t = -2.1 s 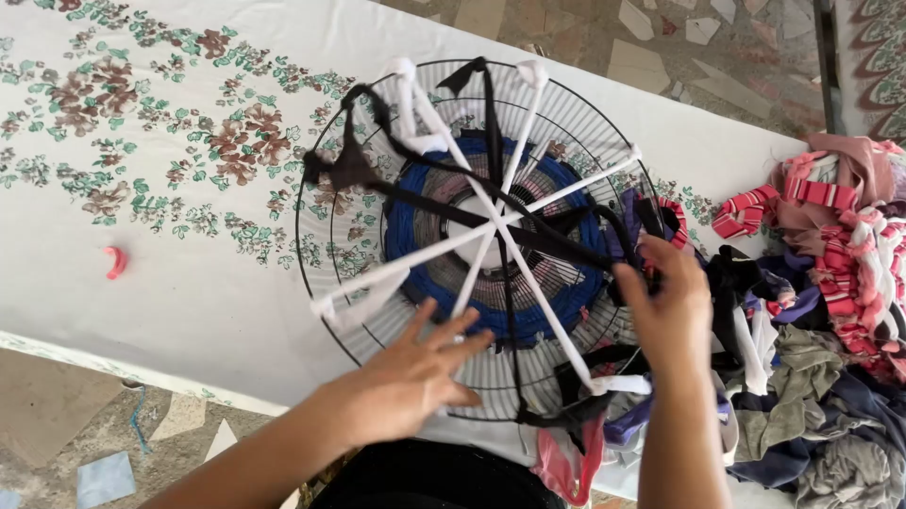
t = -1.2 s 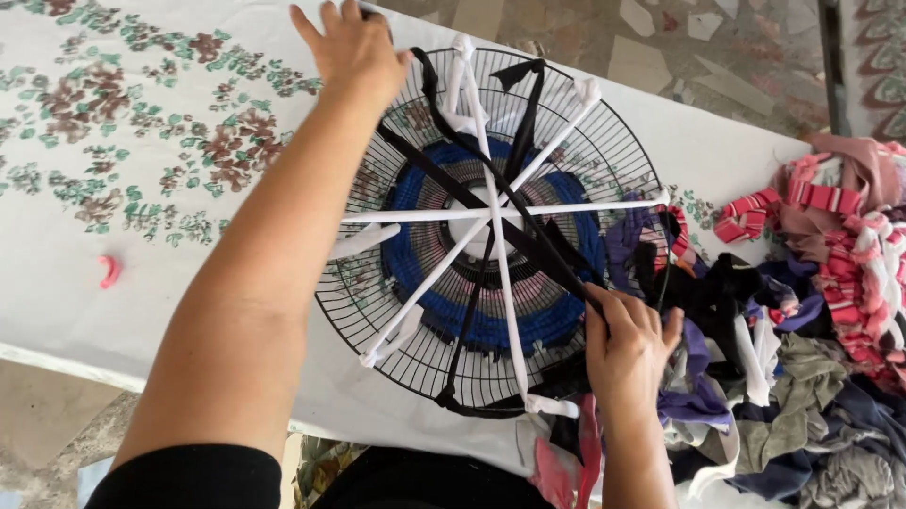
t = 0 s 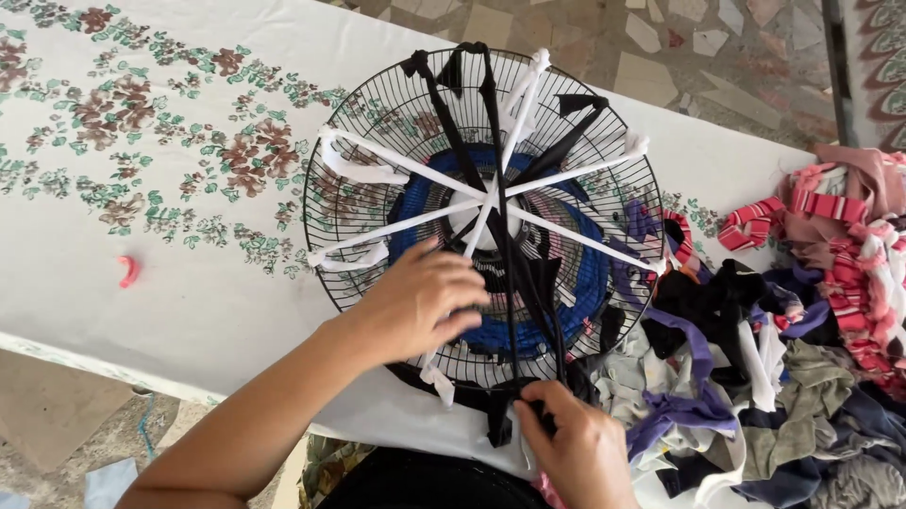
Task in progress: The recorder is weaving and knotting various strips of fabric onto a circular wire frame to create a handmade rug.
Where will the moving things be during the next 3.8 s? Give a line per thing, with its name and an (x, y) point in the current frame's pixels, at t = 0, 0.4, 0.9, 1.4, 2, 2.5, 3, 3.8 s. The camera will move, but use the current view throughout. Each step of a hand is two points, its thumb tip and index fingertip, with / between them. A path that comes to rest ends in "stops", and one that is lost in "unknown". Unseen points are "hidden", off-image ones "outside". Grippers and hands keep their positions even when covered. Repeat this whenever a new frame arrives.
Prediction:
round black wire frame with fabric spokes: (484, 219) (486, 214) (487, 216) (484, 213) (481, 198) (466, 210) (462, 217) (471, 219)
long black fabric strip: (510, 290) (493, 289) (500, 293) (495, 287) (495, 282) (484, 292) (483, 300) (527, 405)
left hand: (481, 333)/(486, 312) (473, 198)/(493, 178) (485, 171)/(492, 170) (513, 381)/(523, 367) (511, 406)/(510, 380) (502, 395)/(497, 385) stops
right hand: (521, 401)/(533, 390) (500, 412)/(506, 398) (514, 413)/(522, 397) (513, 412)/(522, 397) (521, 408)/(526, 396) (506, 416)/(519, 411) (509, 404)/(517, 398) (781, 482)/(766, 452)

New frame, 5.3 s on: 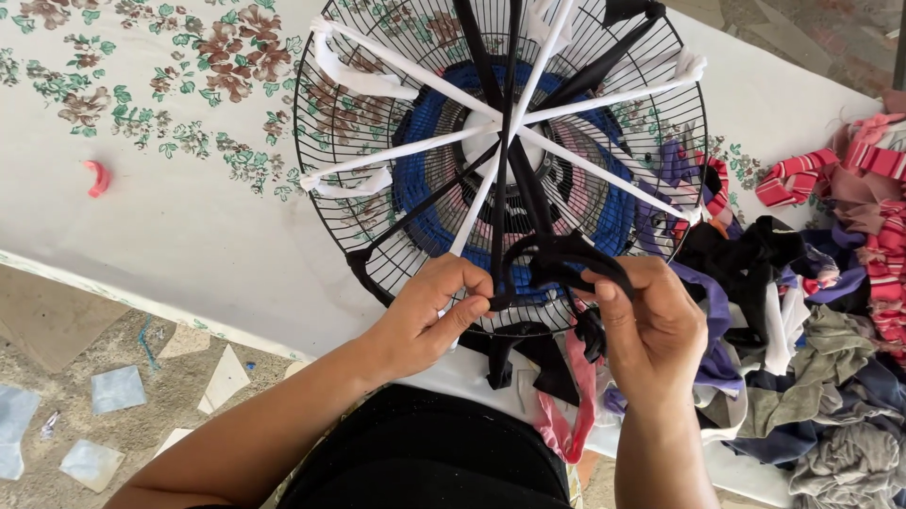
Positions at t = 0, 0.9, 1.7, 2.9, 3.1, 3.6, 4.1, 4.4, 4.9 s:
round black wire frame with fabric spokes: (500, 144) (500, 143) (494, 136) (500, 139) (503, 136) (505, 132) (509, 103) (510, 102) (516, 87)
long black fabric strip: (517, 269) (510, 267) (506, 264) (507, 275) (510, 333) (513, 308) (491, 291) (490, 289) (488, 278)
left hand: (487, 306)/(483, 302) (501, 307)/(495, 301) (503, 314)/(497, 310) (507, 320)/(499, 318) (507, 323)/(500, 321) (495, 340)/(489, 317) (457, 282)/(460, 288) (459, 300)/(455, 288) (471, 282)/(472, 257)
right hand: (605, 277)/(601, 271) (528, 282)/(518, 273) (510, 333)/(521, 369) (521, 425)/(540, 418) (580, 463)/(600, 453) (515, 368)/(527, 367) (476, 360)/(482, 355) (481, 354)/(487, 347) (492, 317)/(483, 342)

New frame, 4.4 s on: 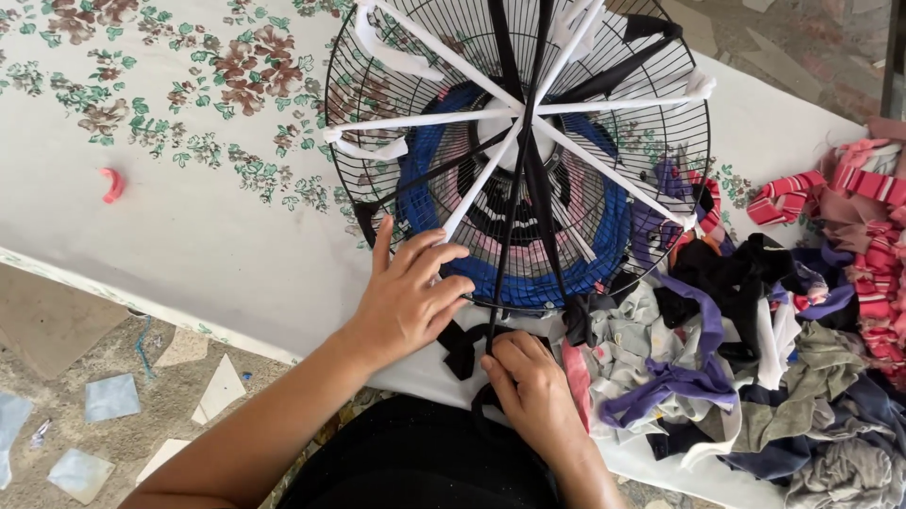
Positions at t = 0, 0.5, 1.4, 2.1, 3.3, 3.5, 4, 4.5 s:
long black fabric strip: (495, 300) (494, 290) (492, 229) (511, 238) (497, 284) (498, 285) (499, 287) (499, 295)
left hand: (466, 309)/(463, 298) (479, 292)/(479, 268) (478, 260)/(488, 256) (499, 259)/(511, 232) (433, 243)/(443, 221) (433, 253)/(446, 226) (457, 276)/(469, 263) (479, 297)/(484, 293)
right hand: (486, 362)/(492, 356) (496, 327)/(487, 351) (499, 315)/(496, 312) (487, 331)/(484, 356) (490, 332)/(487, 351) (493, 338)/(488, 355) (491, 345)/(492, 357) (492, 364)/(510, 380)

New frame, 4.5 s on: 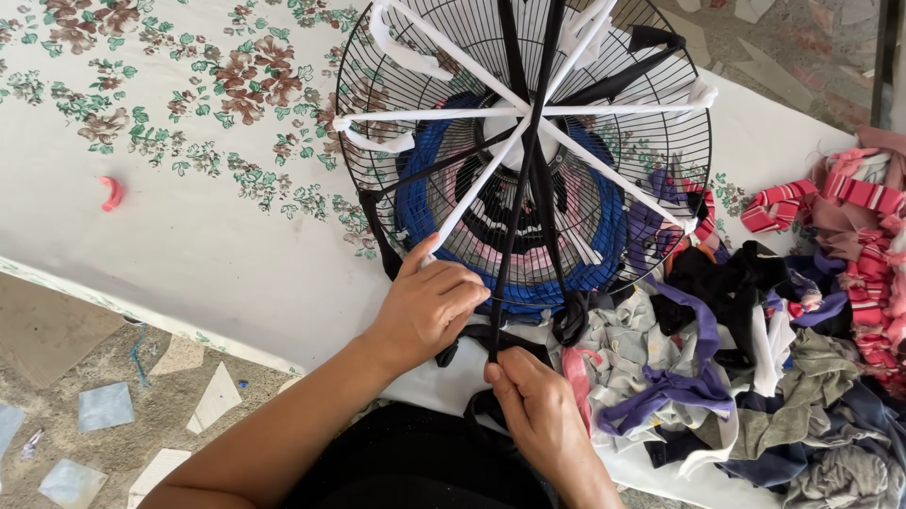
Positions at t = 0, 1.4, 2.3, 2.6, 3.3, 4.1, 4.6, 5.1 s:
round black wire frame with fabric spokes: (522, 124) (531, 134) (526, 130) (527, 132) (529, 127) (544, 122) (534, 129) (542, 129)
long black fabric strip: (497, 300) (523, 306) (519, 290) (522, 294) (523, 298) (536, 299) (521, 310) (527, 307)
left hand: (477, 302)/(482, 298) (497, 316)/(501, 303) (504, 308)/(505, 303) (505, 312)/(509, 307) (503, 311)/(507, 305) (515, 300)/(516, 299) (505, 298)/(506, 295) (503, 306)/(503, 303)
right hand: (490, 367)/(508, 383) (503, 261)/(513, 257) (529, 314)/(513, 318) (521, 313)/(512, 314) (537, 347)/(529, 343) (616, 431)/(580, 413) (581, 445)/(567, 456) (668, 464)/(656, 456)

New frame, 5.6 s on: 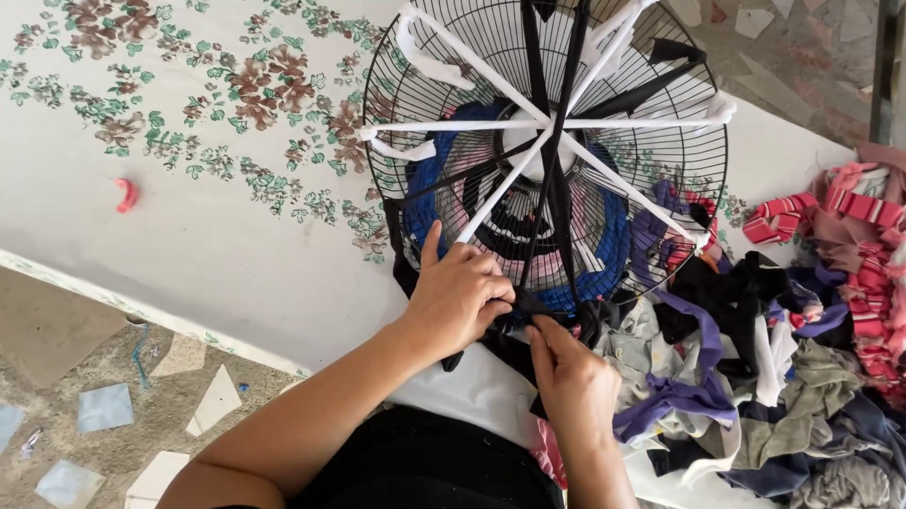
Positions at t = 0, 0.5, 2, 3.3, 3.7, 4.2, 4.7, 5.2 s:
round black wire frame with fabric spokes: (545, 134) (538, 131) (559, 121) (563, 124) (565, 129) stops
long black fabric strip: (525, 301) (514, 311) (545, 272) (538, 272) (552, 282) (533, 306) stops
left hand: (503, 313)/(503, 306) (503, 310)/(500, 305) (538, 309)/(531, 284) (530, 280)/(522, 278) (532, 281)/(525, 276) (536, 288)/(524, 283) (543, 260)/(527, 264) (547, 247)/(531, 259)
right hand: (526, 334)/(534, 324) (555, 440)/(568, 434) (551, 283)/(554, 284) (534, 292)/(546, 286) (558, 299)/(566, 292) (516, 392)/(517, 377) (500, 374)/(499, 372) (482, 413)/(486, 413)

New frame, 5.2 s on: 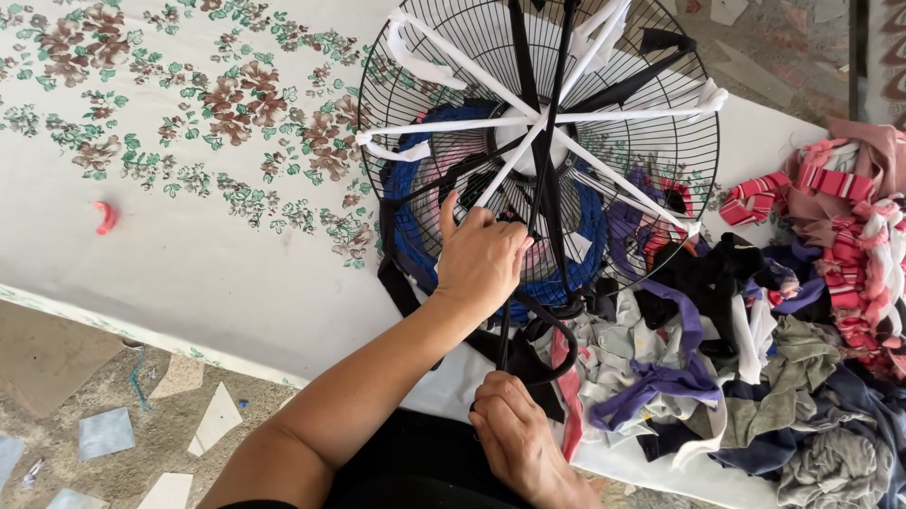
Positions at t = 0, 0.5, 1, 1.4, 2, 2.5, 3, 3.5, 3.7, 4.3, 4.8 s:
round black wire frame with fabric spokes: (538, 129) (540, 123) (536, 130) (529, 146) (519, 152) (522, 160) (515, 162) stops
long black fabric strip: (510, 304) (517, 296) (568, 130) stops
left hand: (528, 242)/(513, 255) (512, 237)/(531, 204) (501, 297)/(504, 291) (429, 218)/(417, 222) (437, 209)/(436, 198) (498, 145)/(495, 139) (501, 131)/(498, 136) (492, 137)/(497, 139) (497, 139)/(499, 137) (498, 157)/(534, 124) (510, 287)/(518, 264)
right hand: (472, 412)/(477, 411) (509, 399)/(513, 378) (611, 318)/(620, 283) (506, 348)/(523, 317) (525, 337)/(532, 320) (551, 346)/(570, 307) (528, 345)/(535, 327) (495, 347)/(514, 330) (493, 349)/(512, 333) (492, 347)/(508, 329) (704, 314)/(737, 312)

